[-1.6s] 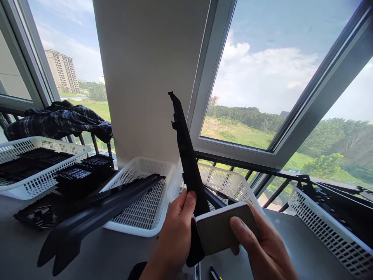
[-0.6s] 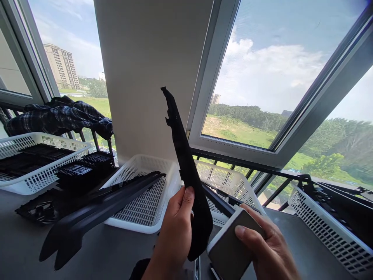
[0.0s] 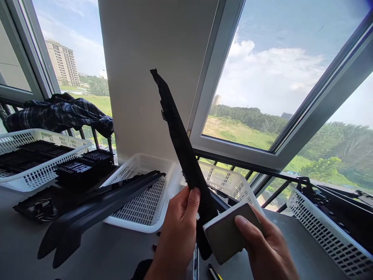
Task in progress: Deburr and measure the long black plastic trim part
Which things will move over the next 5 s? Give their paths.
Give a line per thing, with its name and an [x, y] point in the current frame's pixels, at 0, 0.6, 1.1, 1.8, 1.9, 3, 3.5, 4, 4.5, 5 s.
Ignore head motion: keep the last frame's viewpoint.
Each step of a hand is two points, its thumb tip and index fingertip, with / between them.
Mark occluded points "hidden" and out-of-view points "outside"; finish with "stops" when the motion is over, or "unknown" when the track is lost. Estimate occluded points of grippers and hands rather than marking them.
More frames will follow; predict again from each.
long black plastic trim part: [188, 162] [178, 162] [173, 162] [189, 169] [195, 174] [202, 181] [205, 186] stops
gray sanding sponge: [232, 232] [237, 242] [243, 248] [258, 230] [262, 228] [245, 227] [257, 243] [259, 228] [253, 214] [250, 209]
left hand: [199, 185]/[200, 208] [198, 184]/[205, 201] [198, 182]/[202, 198] [211, 194]/[214, 214] [211, 194]/[213, 215] [206, 192]/[204, 217] [208, 192]/[208, 216] [211, 193]/[207, 218] [210, 190]/[208, 215] [216, 193]/[215, 220]
right hand: [232, 215]/[225, 211] [237, 215]/[230, 207] [241, 223]/[236, 211] [257, 216]/[251, 217] [259, 216]/[256, 219] [248, 210]/[241, 216] [260, 222]/[248, 221] [256, 219]/[256, 228] [254, 212]/[250, 217] [246, 211]/[248, 225]

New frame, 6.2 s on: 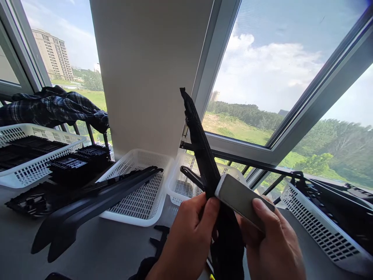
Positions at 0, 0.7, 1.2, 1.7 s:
long black plastic trim part: [211, 179] [221, 179] [220, 175] [227, 178]
gray sanding sponge: [244, 202] [253, 206] [246, 204] [255, 199]
left hand: [220, 195]/[220, 223] [227, 203]/[221, 232] [229, 203]/[223, 234] [232, 210]/[225, 235]
right hand: [248, 199]/[242, 201] [252, 198]/[254, 206] [251, 201]/[248, 205] [261, 194]/[258, 214]

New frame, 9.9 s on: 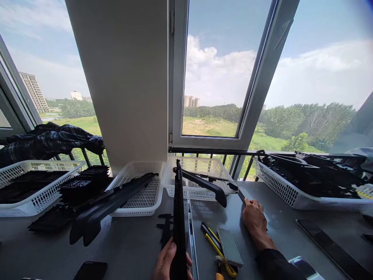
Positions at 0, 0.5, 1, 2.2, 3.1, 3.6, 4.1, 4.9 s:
long black plastic trim part: [179, 222] [177, 221] [178, 220] [156, 224] [155, 230] [174, 231] [193, 233] [220, 250]
flat dark metal file: [242, 198] [240, 193] [242, 194] [247, 207] stops
orange rotary polishing tool: [219, 276] [219, 276] [219, 276] [196, 260] hidden hidden hidden [239, 241]
left hand: [174, 238]/[182, 241] [173, 237]/[181, 239] [173, 238]/[183, 242] [163, 232]/[171, 231] [145, 229]/[163, 242] unknown
right hand: [240, 206]/[244, 201] [238, 200]/[242, 195] [240, 189]/[244, 186] [199, 278]/[199, 243] unknown

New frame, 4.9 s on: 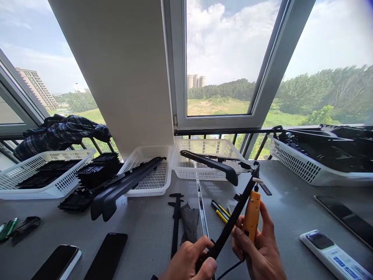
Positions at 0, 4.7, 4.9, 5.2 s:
long black plastic trim part: [231, 224] [196, 237] [190, 237] [197, 243]
orange rotary polishing tool: [251, 217] hidden [236, 228] [231, 231]
left hand: [217, 260]/[218, 262] [190, 226]/[191, 241] [188, 224]/[187, 239] [196, 231]/[194, 246]

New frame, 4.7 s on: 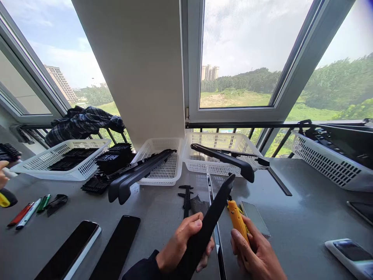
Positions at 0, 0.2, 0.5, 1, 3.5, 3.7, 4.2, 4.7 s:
long black plastic trim part: [206, 227] [200, 227] [208, 233] [202, 233] [174, 235] [177, 233] [185, 235] [187, 237]
orange rotary polishing tool: hidden [249, 224] [244, 226] [234, 229] [216, 254] [224, 233] [230, 228] [220, 233]
left hand: [201, 217]/[201, 231] [199, 214]/[198, 228] [207, 222]/[205, 235] [203, 216]/[202, 230] [171, 192]/[185, 211] [173, 193]/[186, 211] [184, 199]/[191, 216] [186, 200]/[192, 216]

